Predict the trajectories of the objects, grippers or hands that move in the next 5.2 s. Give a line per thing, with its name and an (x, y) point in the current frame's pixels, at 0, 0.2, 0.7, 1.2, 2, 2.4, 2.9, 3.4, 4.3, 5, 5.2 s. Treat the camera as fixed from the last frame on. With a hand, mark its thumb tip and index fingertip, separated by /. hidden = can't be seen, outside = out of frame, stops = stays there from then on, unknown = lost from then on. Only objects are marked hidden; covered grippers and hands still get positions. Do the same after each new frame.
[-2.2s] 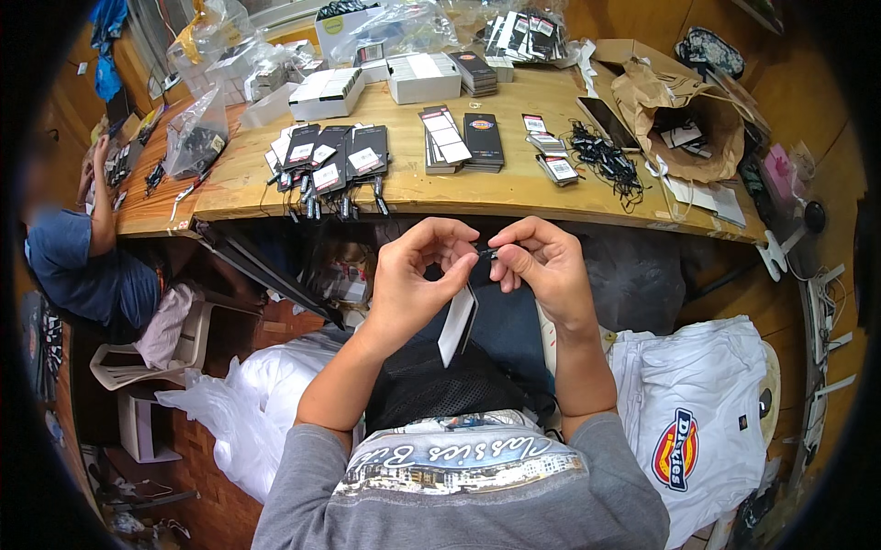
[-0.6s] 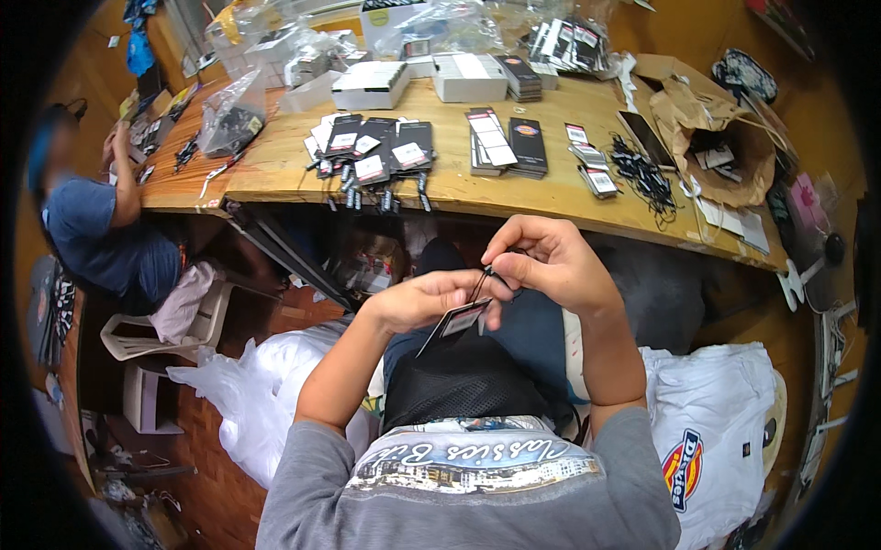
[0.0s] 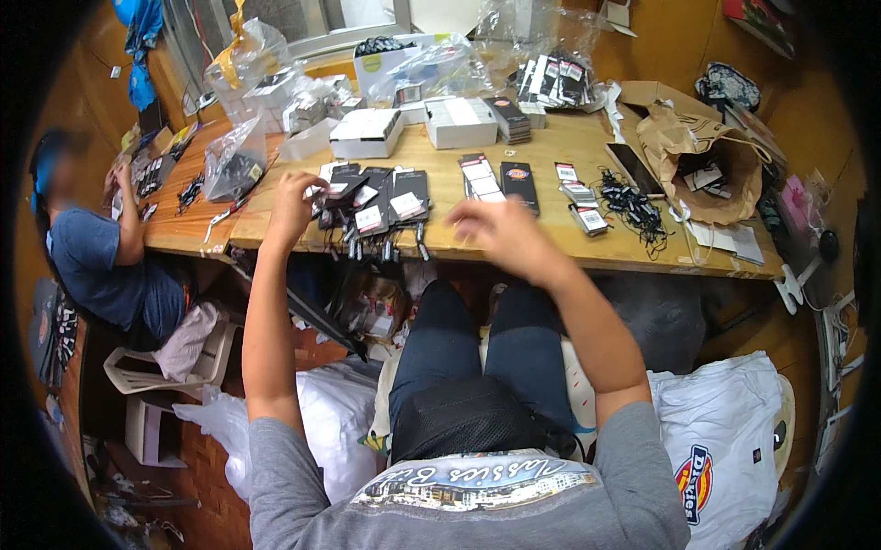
black Dickies hang tag: (519, 184) (519, 184) (522, 179) (537, 165) (532, 199) (567, 217) (550, 244) (573, 266) (466, 329) (495, 346) (478, 337)
long white label tag: (480, 179) (480, 179) (492, 175) (517, 172) (530, 238) (562, 261) (547, 288) hidden hidden hidden hidden
small barcode tag with red stripe: hidden hidden (575, 174) (575, 174) (570, 160) (549, 197) (530, 224) (557, 243) (472, 311) (503, 332) (481, 317)
black tag cord with fastener: hidden hidden hidden hidden hidden hidden (614, 188) (665, 164) (541, 288) (536, 309) hidden
left hand: (309, 197)/(323, 185) (368, 179)/(380, 162) (473, 169)/(456, 146) (512, 136)/(514, 139) (509, 178)/(508, 179) (542, 194)/(540, 192) (526, 220)/(526, 217) (551, 237)/(555, 228) (466, 308)/(468, 301) (498, 328)/(495, 331) (476, 317)/(480, 304)
right hand: (469, 230)/(460, 219) (527, 182)/(528, 154) (521, 172)/(527, 150) (536, 132)/(537, 129) (571, 163)/(579, 152) (566, 168)/(572, 167) (601, 170)/(609, 171) (655, 135)/(657, 133) (597, 283)/(598, 280) (627, 276)/(611, 270) (587, 271)/(574, 262)

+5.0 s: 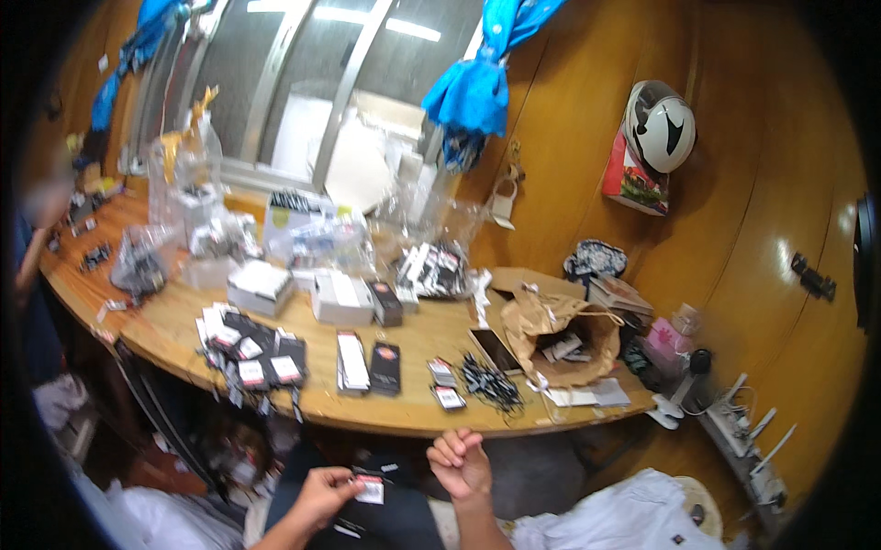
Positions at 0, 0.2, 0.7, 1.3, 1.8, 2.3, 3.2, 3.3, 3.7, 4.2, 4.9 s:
black Dickies hang tag: (363, 499) (345, 488) (335, 470) (363, 452) (375, 460) (382, 457) (377, 465) (377, 464) (366, 476) (354, 489) (358, 487)
small barcode tag with red stripe: (369, 489) (347, 476) (336, 455) (374, 452) (380, 456) (386, 459) hidden hidden hidden (357, 474) hidden
left hand: (364, 485)/(361, 488) (342, 475)/(345, 464) (331, 453)/(327, 437) (367, 454)/(360, 438) (373, 466)/(381, 447) (369, 467)/(374, 441) (362, 465)/(373, 450) (361, 467)/(377, 448) (360, 464)/(367, 459) (347, 451)/(348, 453) (352, 447)/(360, 443)
right hand: (481, 440)/(466, 436) (444, 438)/(432, 431) (387, 445)/(372, 434) (387, 452)/(393, 452) (391, 450)/(397, 452) (395, 457)/(405, 455) (387, 466)/(396, 466) (387, 466)/(396, 466) (377, 472)/(386, 470) (370, 475)/(375, 467) (408, 472)/(400, 459)

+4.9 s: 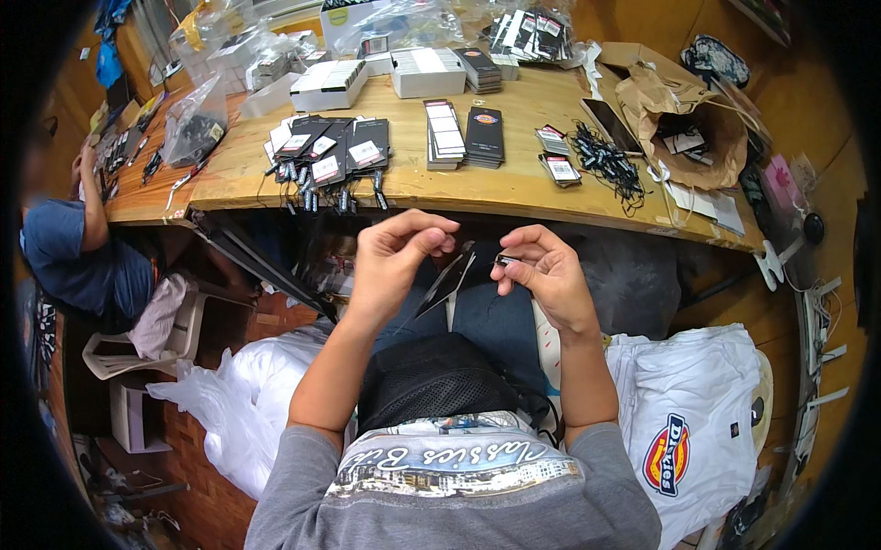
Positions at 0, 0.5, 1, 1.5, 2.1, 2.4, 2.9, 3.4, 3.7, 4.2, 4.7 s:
black Dickies hang tag: (446, 286) (450, 317) (461, 308) (445, 309) (300, 230) (257, 144) (275, 141) stops
black tag cord with fastener: (489, 257) (489, 265) (491, 267) (482, 284) (305, 240) (288, 207) hidden hidden hidden hidden hidden
black Dickies hang tag: (485, 133) (485, 133) (485, 133) (485, 133) (485, 133) (485, 133) (485, 136) (491, 113) (502, 107) (489, 126) (506, 143)
long white label tag: (445, 129) (445, 129) (445, 129) (445, 129) (445, 129) (445, 129) (444, 128) (445, 103) (486, 124) (478, 149) (498, 167)
left hand: (441, 232)/(450, 226) (476, 261)/(472, 239) (481, 267)/(477, 241) (484, 290)/(477, 236) (253, 220)/(251, 211) (242, 166)/(243, 157) (442, 122)/(426, 100) (436, 96)/(424, 69) (489, 82)/(482, 79) (478, 101)/(473, 98) (496, 119)/(487, 118)
right hand: (509, 263)/(501, 245) (505, 265)/(503, 253) (504, 267)/(501, 256) (489, 284)/(487, 276) (353, 276)/(341, 263) (334, 251)/(325, 242) (488, 138)/(491, 106) (492, 90)/(498, 79) (507, 71)/(511, 73) (539, 120)/(553, 122) (554, 104)/(556, 108)

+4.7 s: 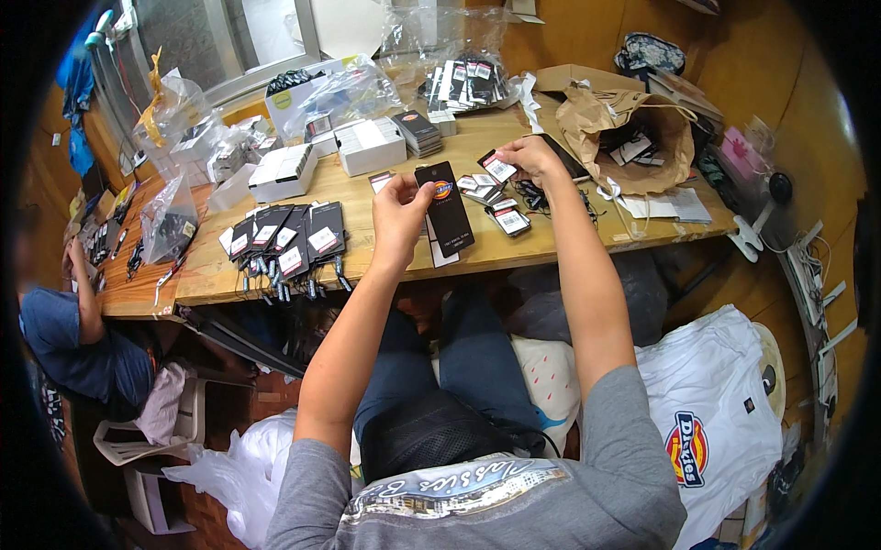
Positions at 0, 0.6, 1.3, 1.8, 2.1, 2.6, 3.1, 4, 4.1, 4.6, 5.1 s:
black Dickies hang tag: (445, 209) (448, 247) (475, 265) (498, 299) (497, 320) (445, 327) (437, 316) (441, 315) (445, 315) (439, 331) (445, 323)
long white label tag: (436, 238) (443, 280) (457, 292) (468, 324) (471, 344) hidden hidden hidden hidden hidden hidden
small barcode tag with red stripe: (497, 166) (438, 233) (469, 247) (496, 282) (495, 301) (449, 313) (450, 311) (444, 314) hidden hidden hidden
black tag cord with fastener: hidden (538, 180) (554, 137) (492, 228) (510, 227) hidden hidden hidden hidden hidden hidden
left hand: (433, 186)/(426, 185) (430, 228)/(425, 228) (458, 242)/(459, 238) (491, 274)/(488, 269) (486, 293)/(482, 292) (442, 306)/(433, 293) (441, 318)/(432, 299) (436, 330)/(434, 302) (436, 334)/(439, 302) (429, 325)/(429, 307) (432, 330)/(442, 309)
right hand: (491, 153)/(494, 155) (532, 171)/(541, 172) (564, 115)/(555, 117) (523, 166)/(514, 171) (543, 139)/(534, 142) (474, 287)/(474, 289) (462, 304)/(470, 303) (460, 310)/(470, 309) (460, 308)/(470, 308) (453, 317)/(464, 317) (454, 322)/(465, 320)

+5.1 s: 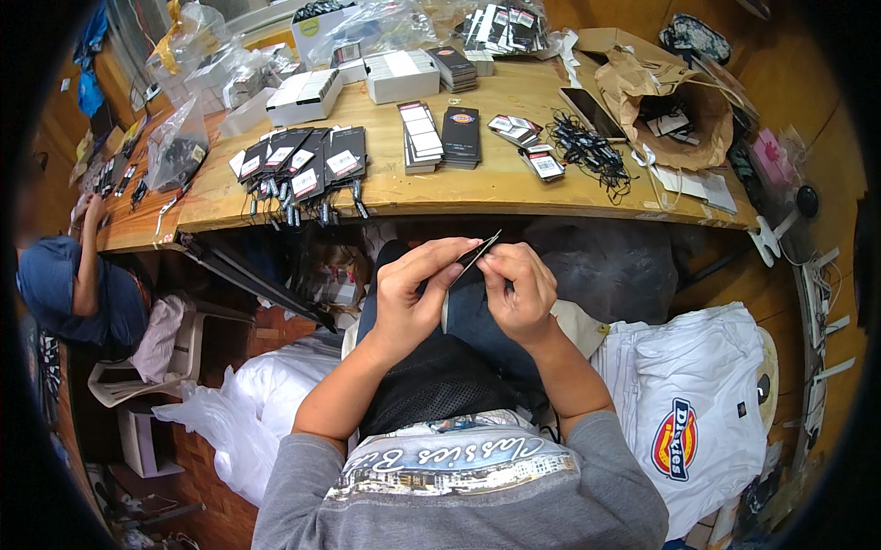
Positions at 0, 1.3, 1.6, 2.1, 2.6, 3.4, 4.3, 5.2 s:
black Dickies hang tag: (474, 258) (475, 315) (461, 305) (447, 303) (431, 293) (476, 276) (446, 310) (381, 369)
black tag cord with fastener: hidden hidden hidden hidden (466, 263) (498, 272) (489, 280) (419, 302)
left hand: (456, 266)/(470, 244) (473, 304)/(482, 284) (471, 277)/(471, 267) (444, 257)/(442, 262) (397, 225)/(408, 234) (458, 263)/(462, 255) (475, 286)/(472, 281) (373, 330)/(438, 330)
right hand: (480, 261)/(494, 259) (499, 274)/(501, 274) (477, 275)/(488, 274) (464, 283)/(470, 255) (482, 282)/(476, 263) (506, 277)/(500, 259) (499, 278)/(506, 268) (435, 286)/(447, 273)

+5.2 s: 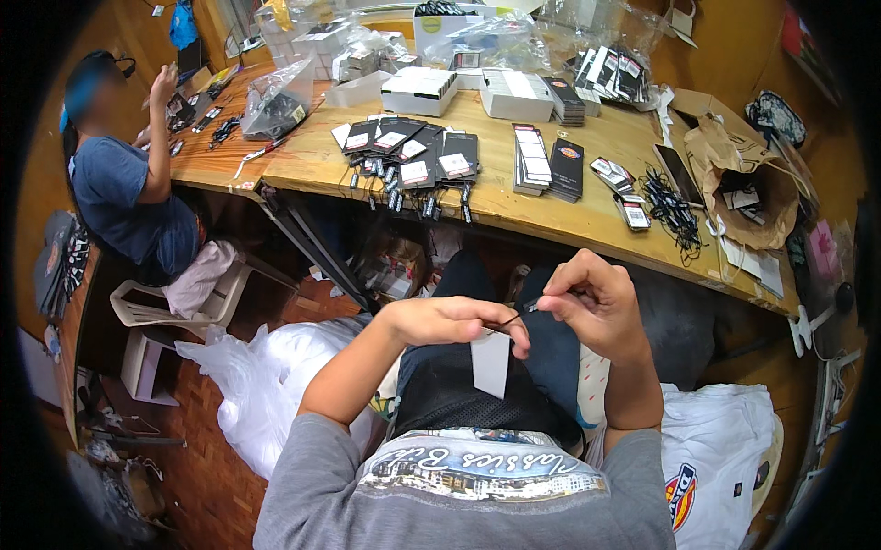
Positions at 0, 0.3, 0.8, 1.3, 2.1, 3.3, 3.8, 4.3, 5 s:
black Dickies hang tag: (490, 363) (414, 338) (325, 143) (319, 134) (328, 150) stops
black tag cord with fastener: (520, 312) (468, 297) (357, 208) (325, 161) hidden hidden hidden hidden hidden
black Dickies hang tag: (566, 166) (566, 166) (566, 166) (566, 166) (560, 170) (567, 163) (605, 196) (572, 216) (578, 242)
long white label tag: (531, 154) (531, 154) (531, 154) (531, 154) (528, 157) (555, 192) (587, 227) (556, 249) hidden
small barcode tag with red stripe: hidden hidden hidden hidden hidden (612, 172) (618, 178) (585, 197) (596, 226)
black tag cord with fastener: hidden hidden hidden hidden hidden hidden hidden (656, 182) (693, 142)
left hand: (476, 327)/(521, 342) (388, 315)/(448, 324) (298, 159)/(298, 154) (323, 148)/(310, 133) (529, 153)/(504, 120) (568, 135)/(564, 128) (612, 169)/(608, 159) (577, 187)/(574, 176) (586, 216)/(585, 203)
right hand: (540, 301)/(554, 292) (492, 289)/(505, 277) (390, 251)/(391, 243) (372, 234)/(366, 228) (562, 171)/(577, 145) (616, 168)/(631, 164) (632, 155)/(637, 158) (657, 174)/(661, 174) (698, 130)/(696, 132)

